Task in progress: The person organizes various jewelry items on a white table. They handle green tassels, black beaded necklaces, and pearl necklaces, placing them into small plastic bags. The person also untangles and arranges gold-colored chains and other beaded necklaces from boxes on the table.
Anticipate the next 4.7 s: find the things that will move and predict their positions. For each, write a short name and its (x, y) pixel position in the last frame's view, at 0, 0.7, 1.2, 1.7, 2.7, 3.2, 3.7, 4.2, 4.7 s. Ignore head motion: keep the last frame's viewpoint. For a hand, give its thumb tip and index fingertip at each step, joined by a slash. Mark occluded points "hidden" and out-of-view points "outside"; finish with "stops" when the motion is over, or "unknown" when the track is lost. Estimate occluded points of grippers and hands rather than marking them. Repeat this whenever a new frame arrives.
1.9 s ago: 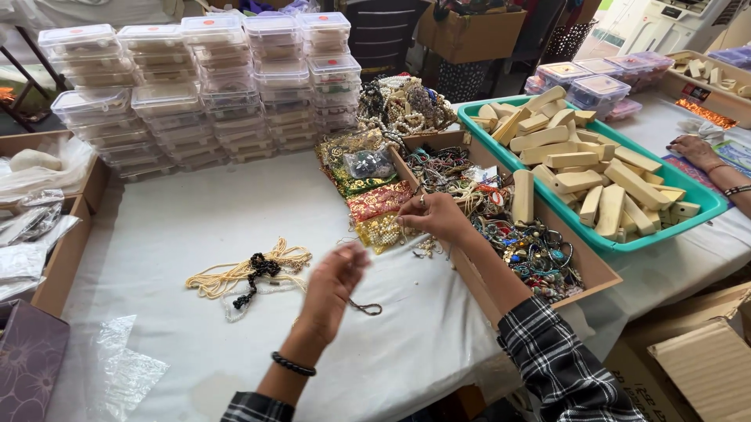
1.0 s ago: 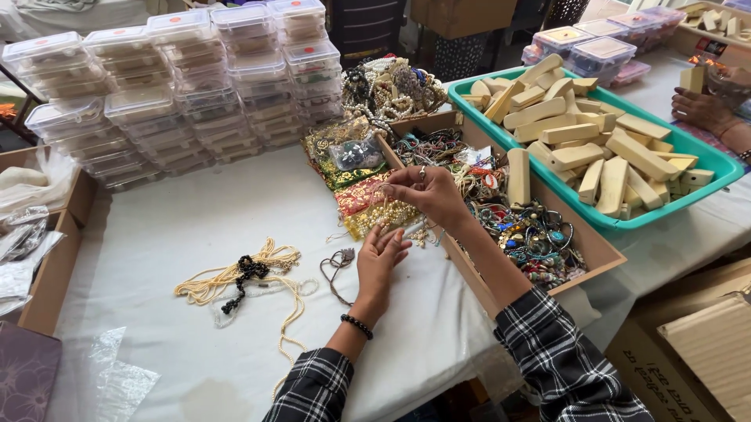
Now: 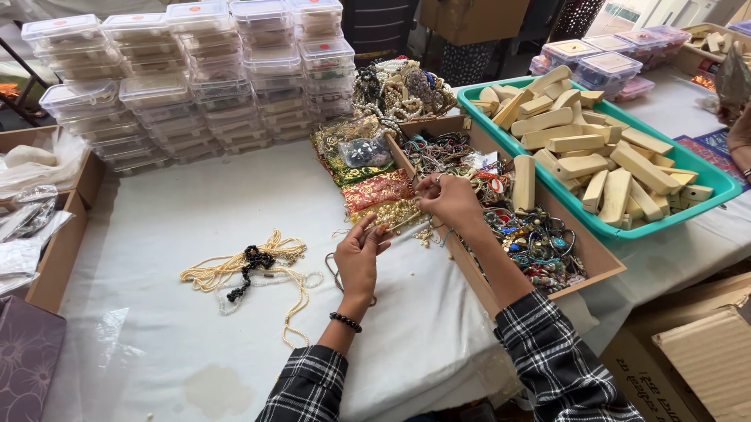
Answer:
thin gold chain: (404, 219) (390, 229) (407, 218) (422, 212) (433, 191) (449, 191) (393, 210) (339, 229) (286, 248)
left hand: (379, 227)/(374, 213) (392, 228)/(383, 218) (406, 221)/(402, 212) (421, 216)/(419, 209) (418, 219)/(416, 213) (413, 216)/(411, 210) (309, 242)/(309, 237) (243, 268)/(243, 243) (252, 263)/(250, 251)
right hand: (419, 205)/(419, 191) (396, 234)/(389, 223) (404, 207)/(403, 202) (411, 181)/(411, 175) (453, 144)/(458, 135) (504, 131)/(508, 127) (476, 162)/(482, 154) (339, 255)/(324, 253) (312, 257)/(304, 255)

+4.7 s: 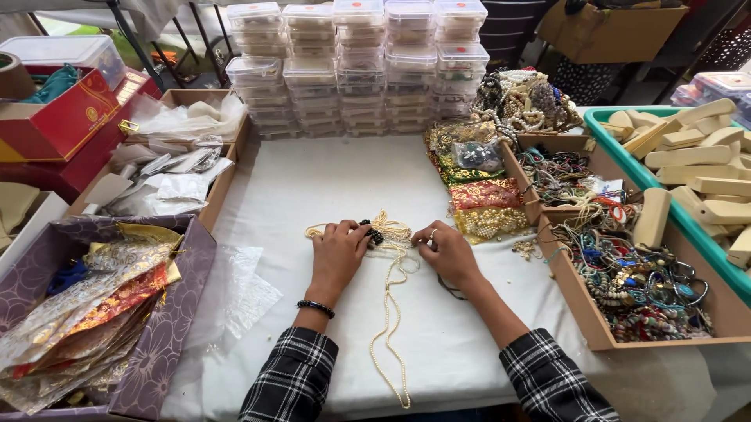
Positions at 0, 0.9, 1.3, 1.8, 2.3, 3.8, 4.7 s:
black beaded necklace: (372, 234) (378, 237) (391, 241) (413, 225) (400, 237) (404, 244) (401, 247)
left hand: (367, 239)/(367, 228) (380, 248)/(377, 232) (386, 227)/(396, 235) (396, 241)/(403, 232) (378, 234)/(380, 232) (362, 240)/(353, 234) (335, 231)/(352, 233)
right hand: (420, 246)/(413, 242) (400, 252)/(395, 232) (399, 252)/(395, 235) (443, 216)/(435, 225) (426, 242)/(424, 239) (468, 230)/(475, 223) (468, 233)/(456, 215)

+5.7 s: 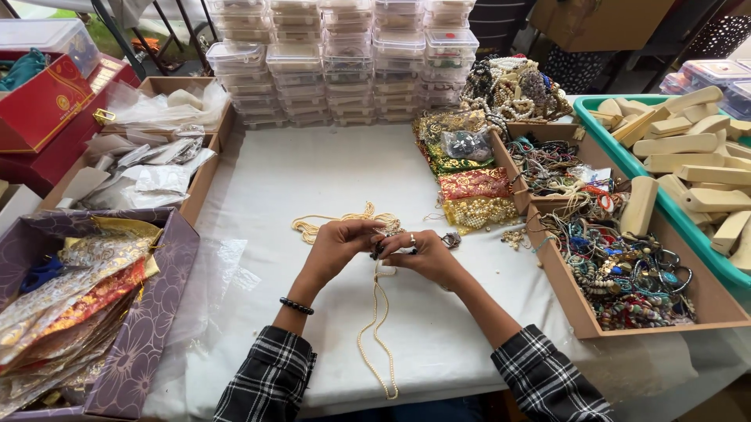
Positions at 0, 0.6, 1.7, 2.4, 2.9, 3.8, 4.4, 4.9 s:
black beaded necklace: (379, 247) (398, 252) stops
left hand: (375, 236)/(384, 225) (388, 241)/(396, 229) (393, 238)/(385, 223) (394, 244)/(400, 231) (394, 236)/(399, 254) (393, 239)/(404, 248) (392, 238)/(406, 247) (391, 241)/(399, 244)
right hand: (387, 264)/(383, 257) (403, 241)/(399, 242) (412, 233)/(406, 228) (407, 235)/(404, 232) (406, 236)/(405, 232) (405, 239)/(402, 229) (405, 230)/(404, 226) (412, 224)/(403, 221)

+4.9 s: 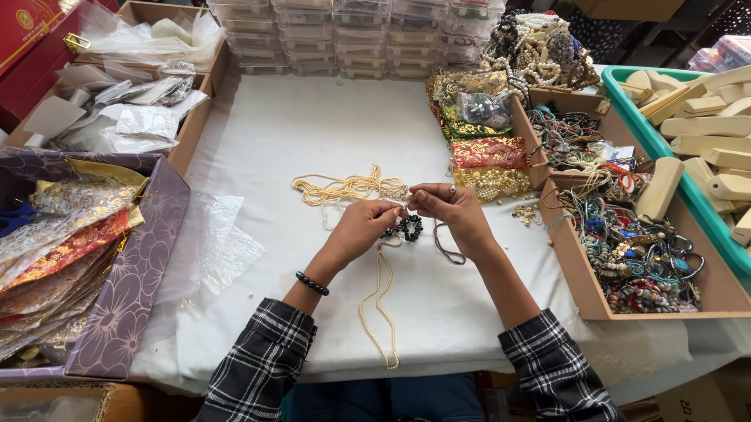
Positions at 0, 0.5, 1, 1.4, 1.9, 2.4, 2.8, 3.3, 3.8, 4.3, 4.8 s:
right hand: (421, 194)/(412, 190) (428, 187)/(417, 191) (411, 205)/(406, 202) (412, 208)/(409, 200) (411, 211)/(408, 202) (414, 215)/(408, 203) (414, 204)/(411, 196) (405, 214)/(401, 203) (411, 209)/(409, 198) (411, 213)/(406, 204) (415, 198)/(408, 194)

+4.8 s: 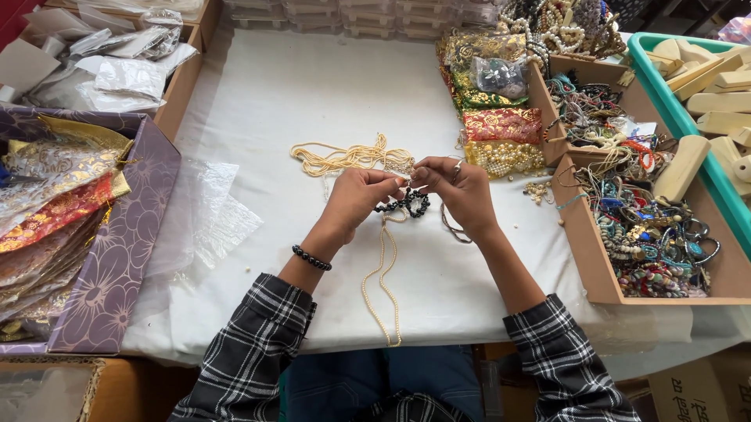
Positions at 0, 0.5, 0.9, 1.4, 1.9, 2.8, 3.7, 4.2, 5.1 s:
black beaded necklace: (408, 204) (415, 202) (414, 202) (414, 200) (434, 185) (466, 179) (444, 210) (376, 197) (299, 237)
left hand: (400, 181)/(406, 184) (401, 183)/(406, 182) (402, 185)/(406, 184) (400, 181)/(402, 178) (411, 196)/(404, 199) (401, 198)/(405, 187) (430, 190)/(453, 216) (356, 158)/(406, 165) (309, 163)/(292, 161)
right hand: (423, 172)/(415, 167) (429, 165)/(420, 165) (431, 164)/(422, 166) (437, 162)/(428, 164) (467, 158)/(458, 153) (515, 148)/(508, 140) (483, 151)/(478, 141) (425, 197)/(415, 189) (439, 167)/(428, 172)

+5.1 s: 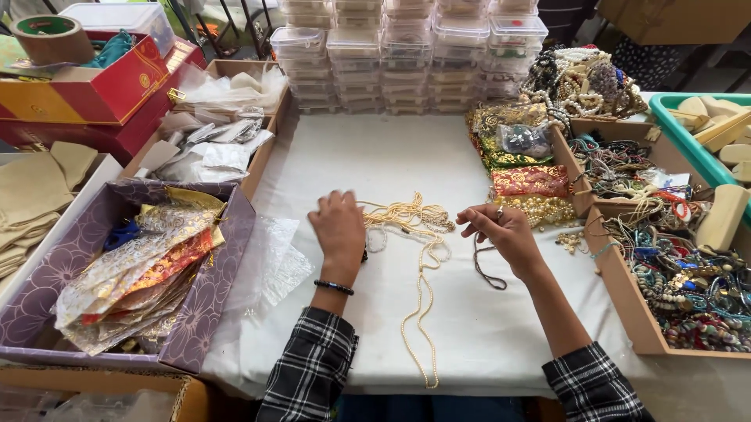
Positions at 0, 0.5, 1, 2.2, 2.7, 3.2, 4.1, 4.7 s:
long cream pearl necklace: (421, 311) (421, 311) (425, 309) (448, 237) (469, 223) (462, 239) (439, 272) (437, 249)
left hand: (358, 211)/(344, 209) (374, 200)/(374, 198) (370, 202)/(371, 190) (455, 252)/(460, 250) (448, 235)/(448, 260) (445, 227)/(461, 256) (449, 261)/(455, 273) (434, 244)/(442, 254)
right hand: (471, 211)/(462, 217) (440, 255)/(424, 248) (429, 268)/(427, 264) (473, 226)/(474, 221) (512, 198)/(515, 192) (502, 202)/(504, 196) (449, 294)/(427, 247) (453, 251)/(442, 242)

